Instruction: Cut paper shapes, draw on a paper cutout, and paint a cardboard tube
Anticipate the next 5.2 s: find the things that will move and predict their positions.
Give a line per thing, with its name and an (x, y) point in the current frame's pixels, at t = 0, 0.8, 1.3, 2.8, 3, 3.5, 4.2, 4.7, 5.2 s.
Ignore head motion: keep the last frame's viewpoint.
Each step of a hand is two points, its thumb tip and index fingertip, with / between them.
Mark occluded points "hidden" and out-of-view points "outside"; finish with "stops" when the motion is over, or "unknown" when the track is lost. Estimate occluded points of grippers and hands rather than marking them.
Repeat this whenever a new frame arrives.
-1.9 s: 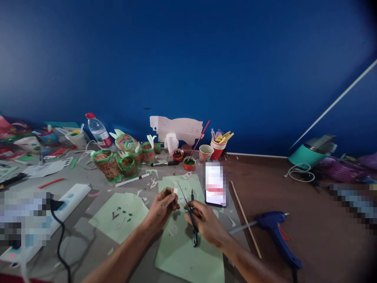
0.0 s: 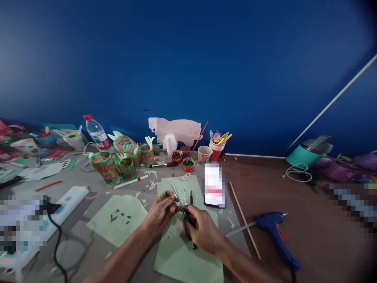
black-handled scissors: (182, 209) (181, 210) (181, 212) (182, 211) (182, 212) (183, 211) (190, 206) (188, 205) (184, 207)
small pale paper cutout: (177, 200) (173, 196) stops
left hand: (177, 195)/(174, 198) (176, 195)/(173, 197) (173, 192)/(169, 186) (176, 196)/(175, 205) (176, 195)/(175, 204) (177, 196)/(174, 203) (176, 195)/(174, 199) (176, 195)/(172, 195) (175, 193)/(171, 189)
right hand: (183, 222)/(185, 222) (183, 223)/(186, 225) (181, 224)/(186, 227) (181, 225)/(183, 226) (182, 225)/(186, 228) (183, 223)/(184, 227) (183, 213)/(185, 211) (184, 216)/(185, 214) (184, 219)/(186, 220)

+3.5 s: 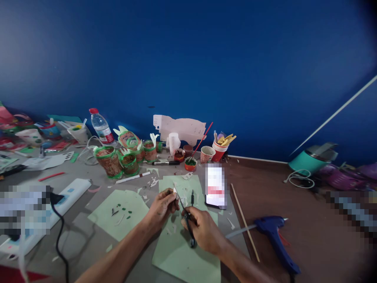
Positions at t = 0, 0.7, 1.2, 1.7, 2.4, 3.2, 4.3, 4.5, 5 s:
black-handled scissors: (184, 209) (191, 204) (189, 204) (186, 205) (185, 205) (188, 202) (187, 204) (185, 205) (184, 207)
left hand: (179, 193)/(176, 201) (179, 193)/(176, 197) (178, 193)/(174, 193) (177, 191)/(173, 187) (175, 190)/(172, 192) (174, 188)/(175, 191) (177, 191)/(177, 194) stops
right hand: (184, 221)/(185, 225) (185, 211)/(186, 209) (185, 214)/(186, 212) (185, 217)/(187, 218) (186, 218)/(186, 218) (187, 214)/(187, 212) (186, 216)/(187, 217) (186, 218)/(186, 218) (185, 221)/(185, 219)

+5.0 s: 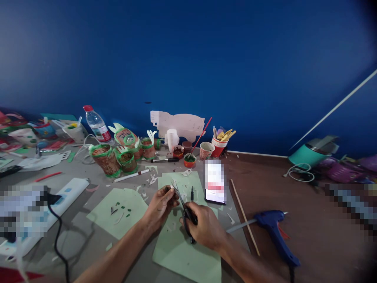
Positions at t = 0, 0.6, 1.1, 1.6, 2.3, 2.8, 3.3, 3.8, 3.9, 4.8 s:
left hand: (176, 189)/(175, 194) (177, 189)/(175, 196) (177, 189)/(176, 197) (177, 189)/(176, 196) (178, 189)/(175, 199) (179, 191)/(175, 201) (180, 193)/(176, 203) (178, 190)/(176, 197) stops
right hand: (184, 218)/(184, 216) (184, 218)/(184, 215) (184, 219)/(184, 218) (184, 218)/(188, 220) (184, 220)/(190, 223) (184, 220)/(190, 223) (185, 218)/(193, 223) (185, 217)/(191, 218) (185, 218)/(191, 220) (183, 219)/(188, 221)

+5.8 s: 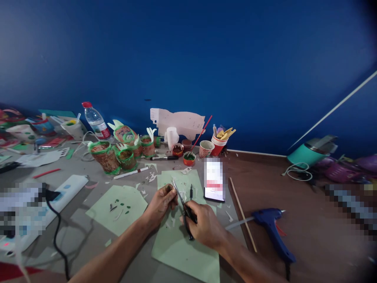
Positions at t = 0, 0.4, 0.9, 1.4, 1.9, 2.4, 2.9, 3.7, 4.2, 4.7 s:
black-handled scissors: (183, 203) (184, 203) (191, 194) (191, 190) (189, 192) (187, 195) (185, 197) (183, 199) (190, 196) (187, 197)
left hand: (179, 189)/(176, 199) (180, 191)/(176, 199) (175, 186)/(173, 191) (175, 186)/(171, 187) (175, 186)/(170, 182) (173, 184)/(169, 186) stops
right hand: (185, 217)/(186, 218) (186, 216)/(187, 218) (188, 204)/(187, 200) (193, 203)/(193, 188) (192, 204)/(192, 189) (189, 207)/(186, 195) (188, 210)/(184, 198) (189, 213)/(185, 198) (187, 203)/(184, 197) (185, 205)/(183, 198)

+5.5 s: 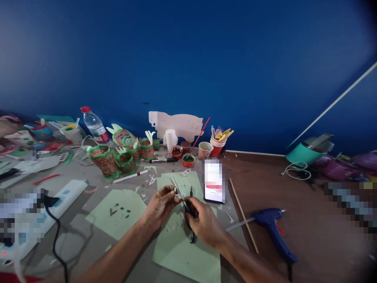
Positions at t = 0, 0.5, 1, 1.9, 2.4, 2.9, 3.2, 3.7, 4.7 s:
left hand: (177, 193)/(174, 189) (179, 193)/(178, 194) (178, 194)/(177, 196) (178, 194)/(175, 197) (177, 194)/(174, 198) (174, 190)/(171, 191) (173, 190)/(170, 190) (174, 190)/(170, 191) (175, 191)/(173, 193)
right hand: (187, 213)/(182, 201) (188, 216)/(182, 201) (188, 216)/(183, 201) (188, 216)/(180, 208) (189, 215)/(180, 212) (187, 208)/(185, 202) (187, 207)/(185, 200) (186, 216)/(182, 205) (186, 218)/(181, 207)

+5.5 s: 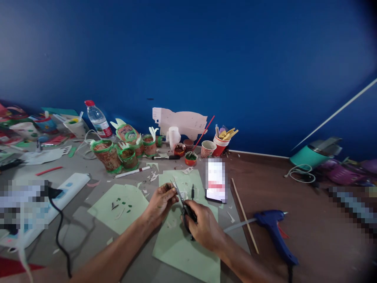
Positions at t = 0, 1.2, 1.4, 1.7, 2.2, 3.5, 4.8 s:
black-handled scissors: (183, 202) (193, 188) (193, 187) (193, 187) (193, 189) (190, 197) (190, 199)
left hand: (179, 188)/(176, 193) (176, 187)/(172, 187) (175, 186)/(172, 186) (171, 186)/(168, 183) (169, 182)/(168, 185) (175, 185)/(173, 186) (119, 220)/(118, 217)
right hand: (187, 216)/(181, 210) (193, 199)/(193, 190) (194, 200)/(195, 187) (195, 201)/(197, 189) (194, 202)/(197, 188) (194, 206)/(191, 199) (192, 207)/(190, 200)

